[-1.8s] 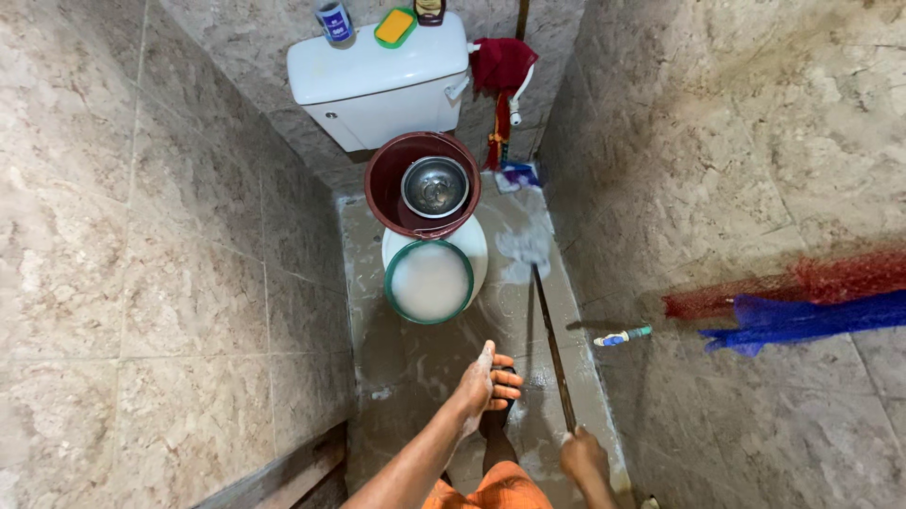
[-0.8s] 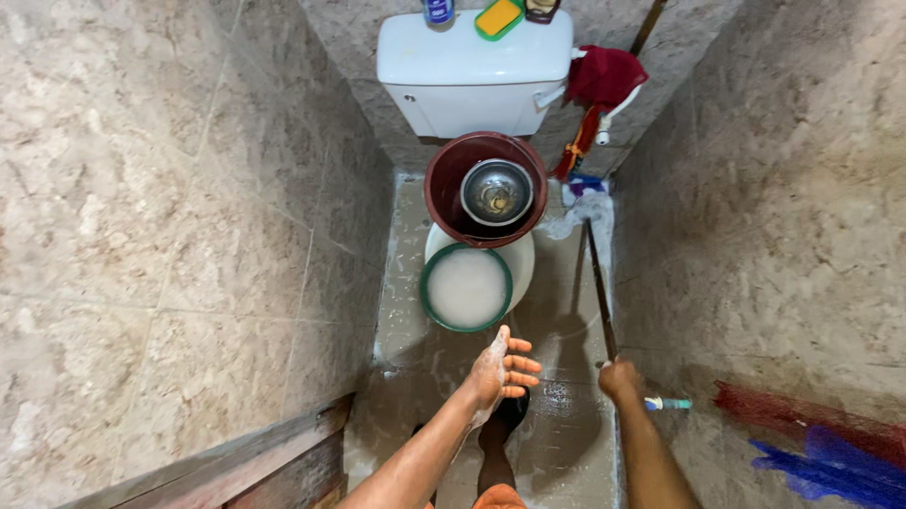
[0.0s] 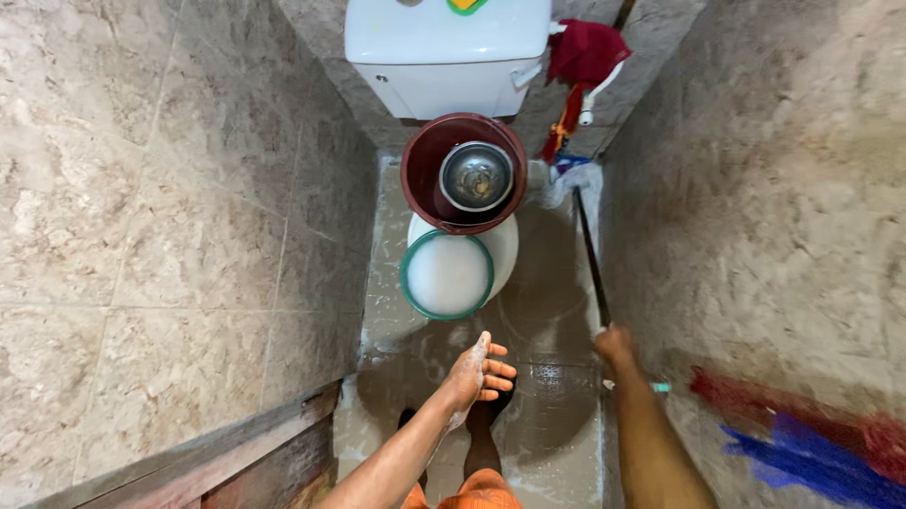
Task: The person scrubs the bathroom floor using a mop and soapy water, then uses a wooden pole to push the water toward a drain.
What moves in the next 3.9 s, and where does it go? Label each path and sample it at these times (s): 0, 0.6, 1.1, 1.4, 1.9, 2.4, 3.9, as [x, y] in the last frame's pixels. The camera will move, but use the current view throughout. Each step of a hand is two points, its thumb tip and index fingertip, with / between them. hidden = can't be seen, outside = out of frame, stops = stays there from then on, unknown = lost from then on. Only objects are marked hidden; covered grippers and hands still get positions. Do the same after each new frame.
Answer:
string mop with wooden handle: [589, 247] [548, 335] [529, 349] [481, 432] [533, 384] outside [358, 462]
left hand: [484, 333]/[505, 353] [490, 362]/[508, 380] [442, 403]/[460, 421] [424, 439]/[442, 452] [388, 480]/[410, 489] outside [338, 508]/[369, 503]
right hand: [600, 325]/[605, 333] [547, 424]/[556, 426] [531, 442]/[539, 443] outside [565, 503]/[573, 502] outside outside

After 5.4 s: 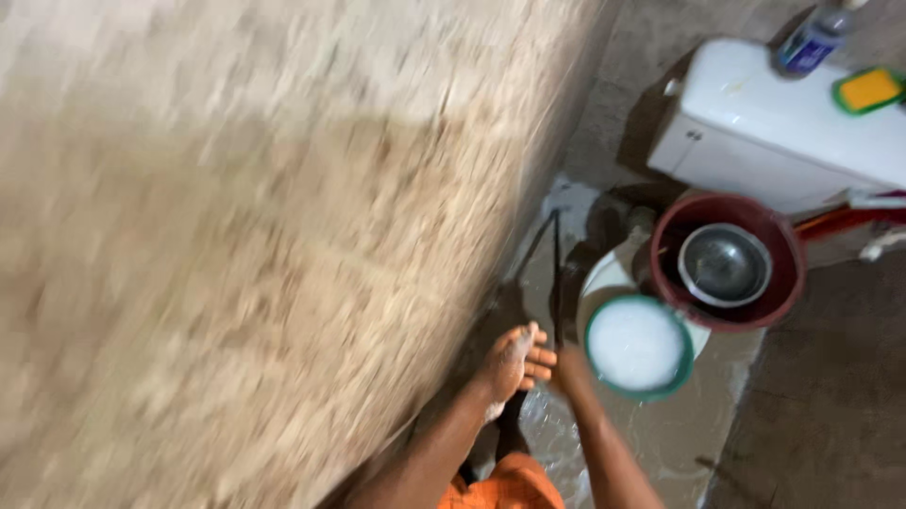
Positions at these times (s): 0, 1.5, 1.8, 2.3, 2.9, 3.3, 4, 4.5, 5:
string mop with wooden handle: [556, 269] [531, 468] [533, 500] [503, 489] outside outside outside outside outside
left hand: [529, 328]/[544, 343] outside outside outside outside outside outside outside outside
right hand: [548, 364]/[552, 366] outside outside outside outside outside outside outside outside

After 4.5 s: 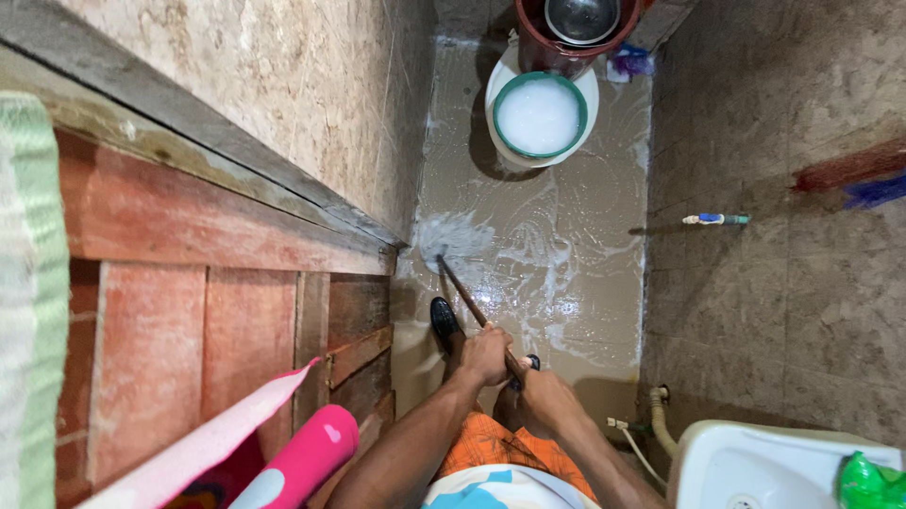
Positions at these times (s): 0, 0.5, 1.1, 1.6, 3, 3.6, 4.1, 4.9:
string mop with wooden handle: [469, 300] [535, 327] [495, 354] [491, 379] [571, 300] [594, 201] [616, 254] [587, 253]
left hand: [527, 365]/[506, 350] [595, 380]/[594, 372] [550, 392]/[547, 395] [569, 412]/[562, 402] [516, 276]/[515, 276] [575, 191]/[576, 208] [597, 201]/[593, 220] [526, 232]/[523, 244]
right hand: [519, 385]/[518, 380] [624, 426]/[617, 415] [558, 473]/[555, 437] [605, 456]/[593, 436] [584, 394]/[576, 398] [595, 263]/[591, 272] [641, 334]/[630, 336] [571, 336]/[567, 335]

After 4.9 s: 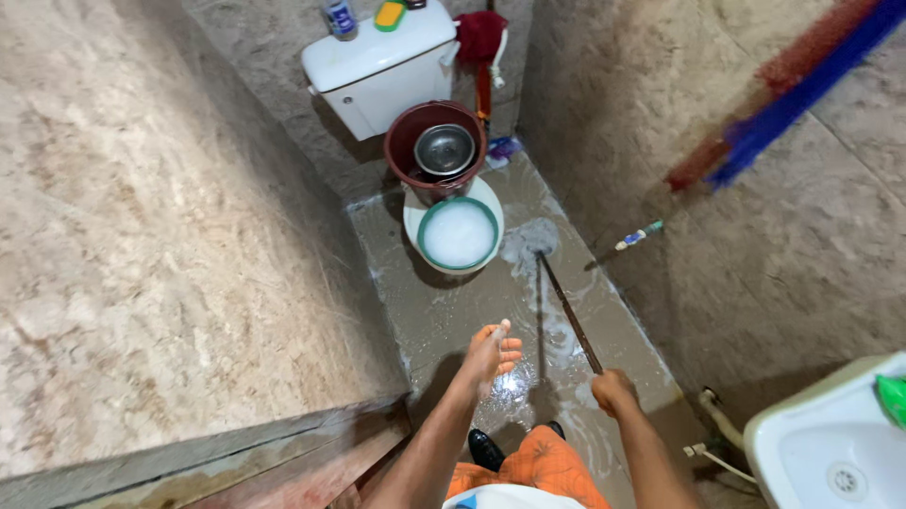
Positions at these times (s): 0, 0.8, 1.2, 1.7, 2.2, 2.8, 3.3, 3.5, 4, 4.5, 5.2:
string mop with wooden handle: [565, 304] [622, 286] [616, 260] [582, 238] [609, 297] [557, 337] [509, 378] [483, 374] [453, 402] [421, 317] [357, 222]
left hand: [506, 323]/[510, 333] [588, 293]/[593, 306] [556, 276]/[567, 285] [533, 292]/[543, 300] [579, 303]/[579, 312] [542, 339]/[543, 347] [478, 376]/[483, 383] [460, 374]/[466, 380] [433, 359]/[438, 366] [379, 322]/[388, 325] [327, 253]/[335, 257]
right hand: [601, 382]/[597, 383] [683, 349]/[678, 345] [667, 320]/[665, 314] [619, 294]/[622, 293] [680, 365]/[678, 361] [617, 416]/[616, 402] [558, 463]/[562, 450] [540, 451]/[547, 443] [484, 469]/[490, 454] [457, 359]/[459, 372] [386, 269]/[398, 271]

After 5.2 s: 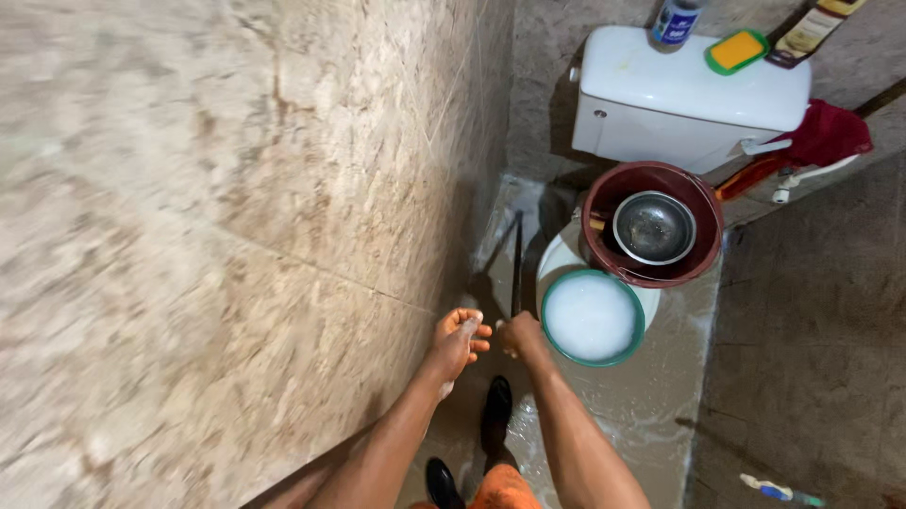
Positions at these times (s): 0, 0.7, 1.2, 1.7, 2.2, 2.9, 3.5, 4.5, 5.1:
string mop with wooden handle: [518, 259] [529, 236] [512, 295] [484, 434] [468, 453] [518, 503] outside outside outside
left hand: [479, 316]/[482, 319] [497, 305]/[499, 310] [477, 370]/[481, 372] [463, 475]/[468, 475] outside outside outside outside outside
right hand: [506, 327]/[515, 339] [540, 307]/[549, 313] [532, 382]/[538, 378] outside outside outside outside outside outside

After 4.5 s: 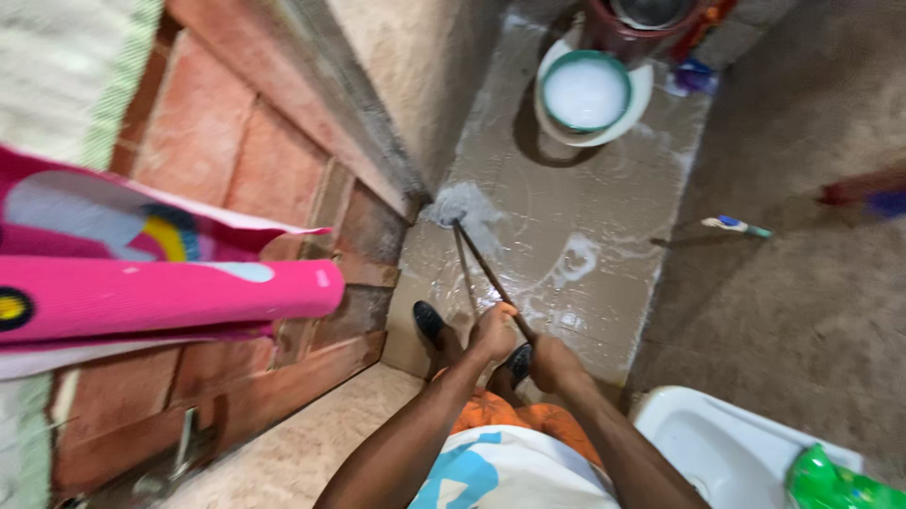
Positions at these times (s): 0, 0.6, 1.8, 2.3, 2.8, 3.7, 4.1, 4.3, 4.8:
string mop with wooden handle: [484, 266] [431, 286] [508, 316] [447, 295] [518, 289] [445, 281] [524, 285] [510, 282] [456, 266]
left hand: [509, 324]/[515, 313] [487, 353]/[491, 329] [584, 402]/[581, 381] [519, 358]/[512, 333] [580, 386]/[582, 360] [520, 341]/[517, 325] [583, 363]/[596, 344] [578, 369]/[578, 346] [525, 326]/[527, 316]
right hand: [539, 366]/[533, 349] [498, 367]/[492, 346] [591, 406]/[582, 397] [535, 364]/[527, 361] [576, 388]/[580, 377] [543, 348]/[525, 337] [606, 376]/[597, 361] [581, 375]/[579, 362] [543, 333]/[533, 327]

